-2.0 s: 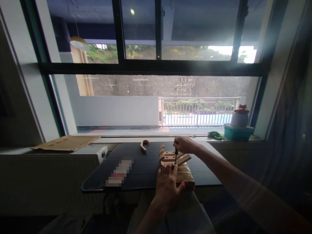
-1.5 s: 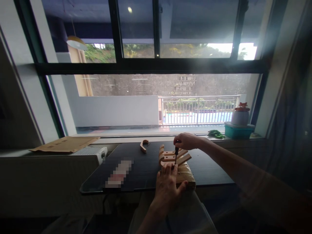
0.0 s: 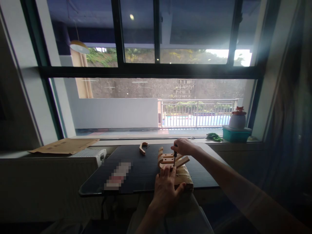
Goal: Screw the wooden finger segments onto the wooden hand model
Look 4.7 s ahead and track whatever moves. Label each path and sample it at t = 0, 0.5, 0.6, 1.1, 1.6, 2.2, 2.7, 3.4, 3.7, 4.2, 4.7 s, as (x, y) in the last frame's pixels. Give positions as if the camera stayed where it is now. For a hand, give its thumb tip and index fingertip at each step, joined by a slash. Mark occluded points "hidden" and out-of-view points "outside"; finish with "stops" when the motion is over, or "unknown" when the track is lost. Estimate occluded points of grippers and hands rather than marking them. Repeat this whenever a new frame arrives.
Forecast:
right hand: (173, 151)/(175, 149) (167, 154)/(170, 153) (167, 154)/(169, 151) (170, 153)/(172, 150) (172, 155)/(172, 152) (171, 152)/(172, 150) (173, 152)/(173, 150) (173, 151)/(174, 151) (173, 151)/(174, 148) (173, 152)/(173, 153) (171, 150)/(173, 148)

